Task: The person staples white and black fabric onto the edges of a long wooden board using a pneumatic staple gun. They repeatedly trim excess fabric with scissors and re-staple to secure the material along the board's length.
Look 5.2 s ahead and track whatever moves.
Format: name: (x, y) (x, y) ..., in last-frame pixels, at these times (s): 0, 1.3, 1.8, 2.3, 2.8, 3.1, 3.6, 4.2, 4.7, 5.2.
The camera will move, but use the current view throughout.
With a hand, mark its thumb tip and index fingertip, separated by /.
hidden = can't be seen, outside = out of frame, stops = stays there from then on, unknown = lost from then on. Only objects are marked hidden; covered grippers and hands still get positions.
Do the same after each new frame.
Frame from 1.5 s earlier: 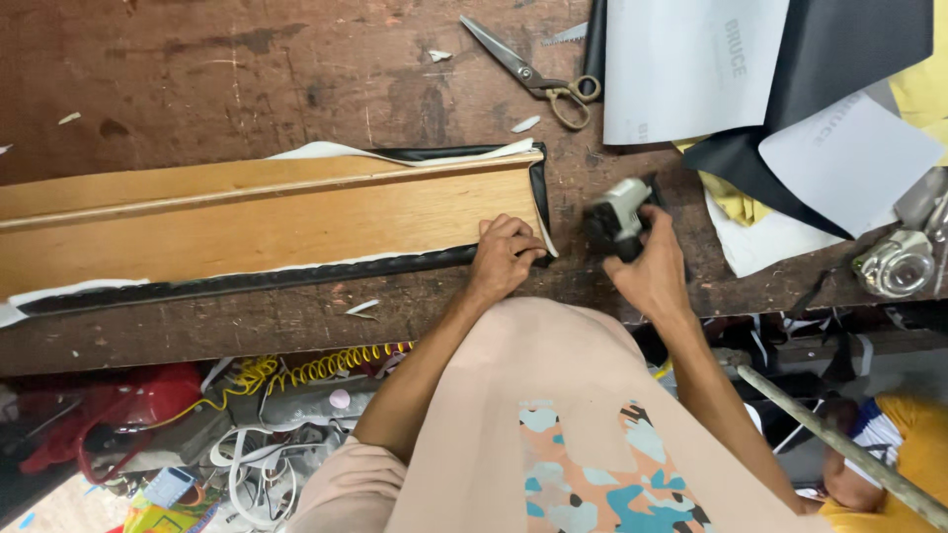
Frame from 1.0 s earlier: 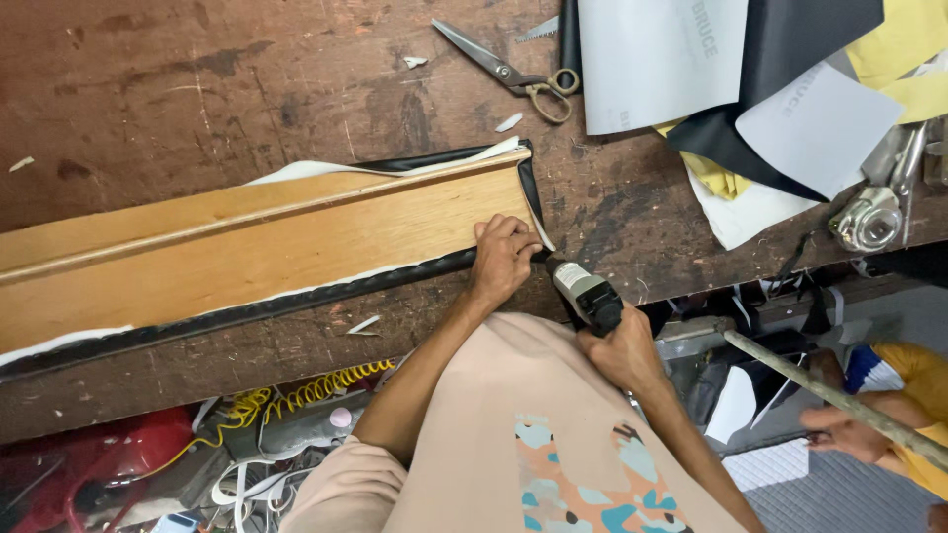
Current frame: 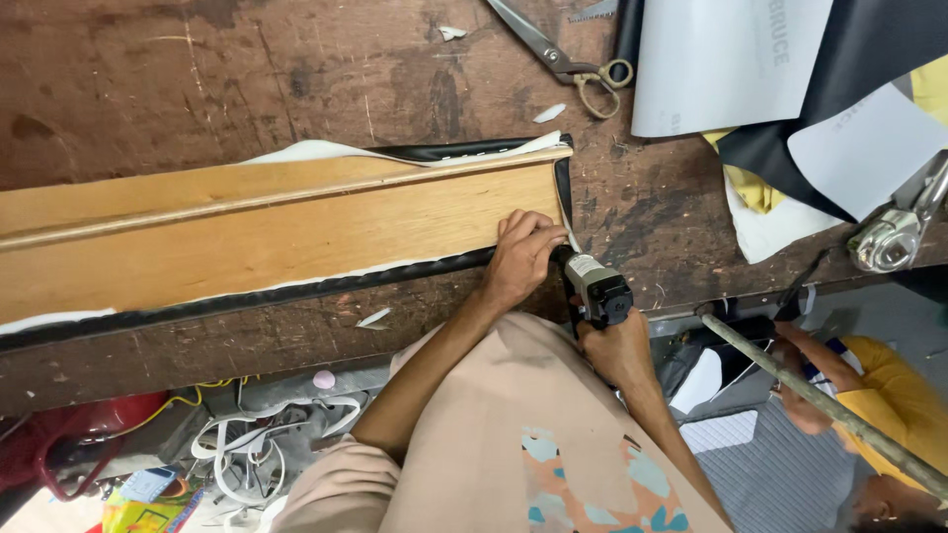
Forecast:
pneumatic staple gun: (595, 290) (693, 209) (694, 202) (694, 202) (694, 202) (692, 193) (640, 297) (623, 285) (625, 284) (638, 279)
left hand: (556, 243)/(564, 234) (580, 242)/(554, 239) (573, 240)/(556, 251) (569, 238)/(552, 249) (571, 237)/(547, 247) (569, 241)/(548, 248) (565, 242)/(549, 245) (566, 249)/(556, 245) (563, 224)/(552, 236) (565, 207)/(554, 217)
right hand: (585, 324)/(579, 299) (636, 243)/(685, 207) (572, 259)/(568, 270) (566, 250)/(570, 267) (645, 226)/(672, 204) (653, 216)/(709, 175) (660, 316)/(638, 273) (627, 298)/(613, 254) (634, 300)/(613, 255) (654, 297)/(628, 260)

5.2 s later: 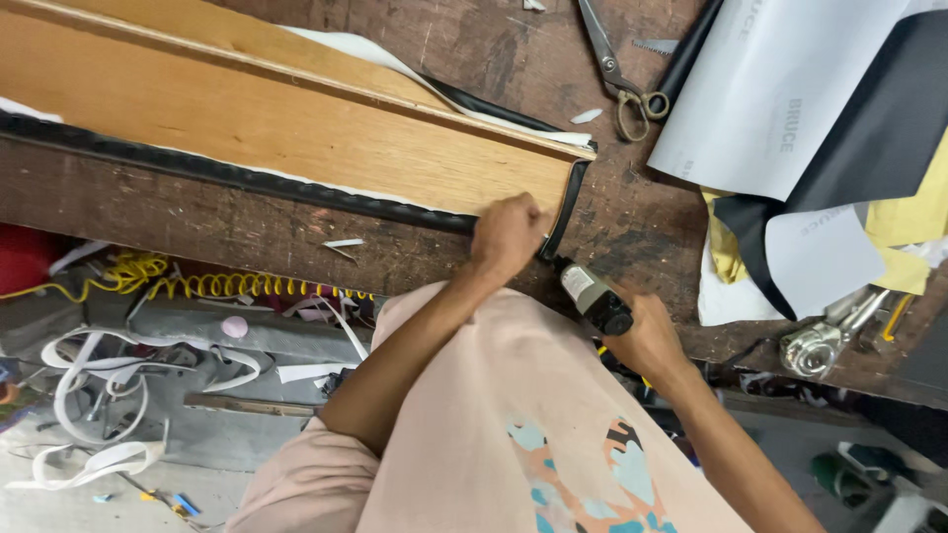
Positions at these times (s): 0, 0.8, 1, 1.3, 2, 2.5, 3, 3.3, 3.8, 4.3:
pneumatic staple gun: (597, 299) (623, 258) (628, 251) (622, 232) (618, 210) (617, 226) (614, 221) (615, 251) (612, 245) (616, 234)
left hand: (553, 215)/(539, 222) (553, 215)/(539, 218) (560, 209)/(539, 213) (561, 210)/(539, 224) (563, 217)/(543, 207) (561, 212)/(546, 207) (560, 244)/(539, 210) (554, 242)/(541, 212) (556, 248)/(540, 208) (556, 253)/(545, 211)
right hand: (604, 321)/(593, 280) (627, 282)/(623, 247) (634, 278)/(632, 250) (634, 258)/(632, 230) (630, 229)/(628, 205) (643, 255)/(628, 215) (636, 246)/(620, 211) (633, 277)/(625, 241) (627, 262)/(625, 246) (634, 257)/(636, 234)

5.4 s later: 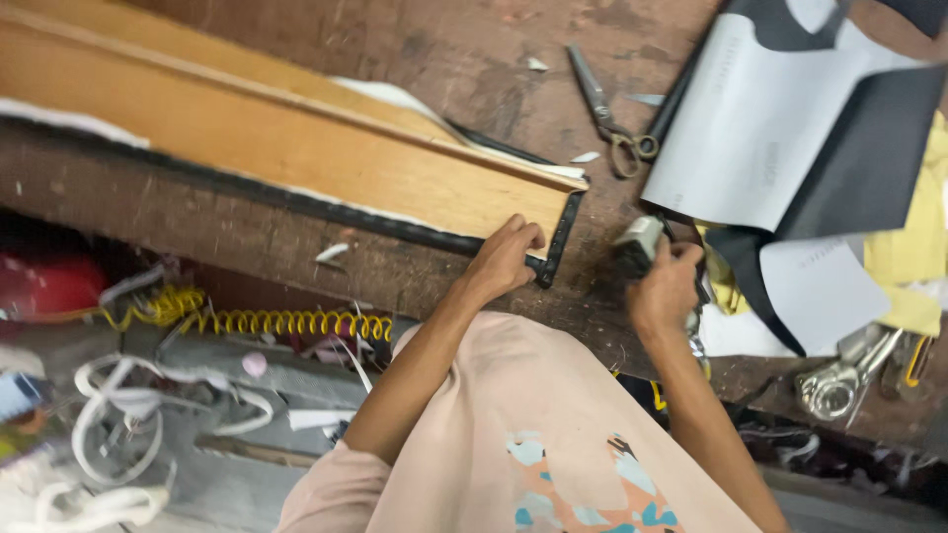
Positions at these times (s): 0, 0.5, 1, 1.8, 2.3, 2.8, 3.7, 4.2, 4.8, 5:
pneumatic staple gun: (646, 252) (656, 267) (662, 266) (648, 267) (632, 266) (639, 247) stops
left hand: (530, 273)/(537, 247) (579, 205)/(593, 167) (574, 189)/(600, 170) (552, 170)/(547, 133) (466, 228)/(462, 196) (301, 186)/(272, 160) (99, 97)/(46, 71) (91, 100)/(40, 70) (83, 98)/(33, 66) (91, 95)/(42, 63)
right hand: (635, 289)/(664, 239) (608, 284)/(659, 244) (606, 280)/(654, 248) (600, 282)/(647, 247) (602, 285)/(645, 246) (554, 260)/(585, 235) (387, 163)/(402, 177) (395, 160)/(408, 173) (393, 171)/(406, 182) (385, 174)/(400, 180)

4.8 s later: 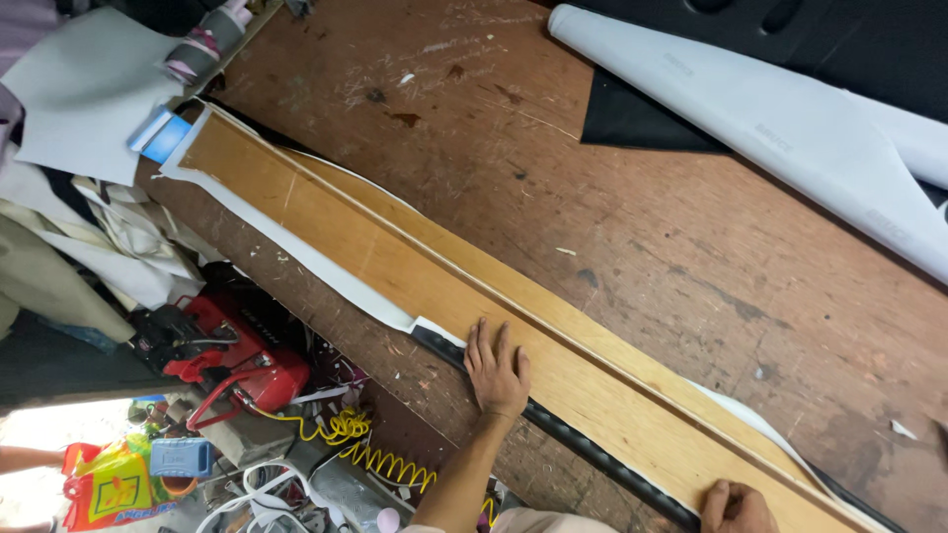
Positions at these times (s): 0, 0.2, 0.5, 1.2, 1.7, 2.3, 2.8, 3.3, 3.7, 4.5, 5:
long wooden board covered in black fabric: (518, 329) (518, 329) (518, 329) (518, 329) (518, 329) (518, 329) (518, 329) (518, 329) (627, 283) (620, 223) (613, 212)
left hand: (521, 350)/(503, 322) (524, 347)/(508, 321) (540, 346)/(524, 319) (552, 332)/(536, 307) (556, 332)/(540, 309) (544, 335)/(527, 317) (547, 333)/(529, 315) (594, 415)/(642, 425) (689, 357)/(747, 355) (735, 243)/(773, 205) (732, 258)/(768, 221)
right hand: (722, 474)/(730, 487) (724, 481)/(732, 489) (749, 483)/(755, 494) (765, 477)/(772, 486) (772, 483)/(782, 492) (773, 483)/(783, 494) (773, 484)/(780, 496) (768, 510)/(784, 491) outside (819, 526)/(835, 530) (819, 516)/(836, 519)

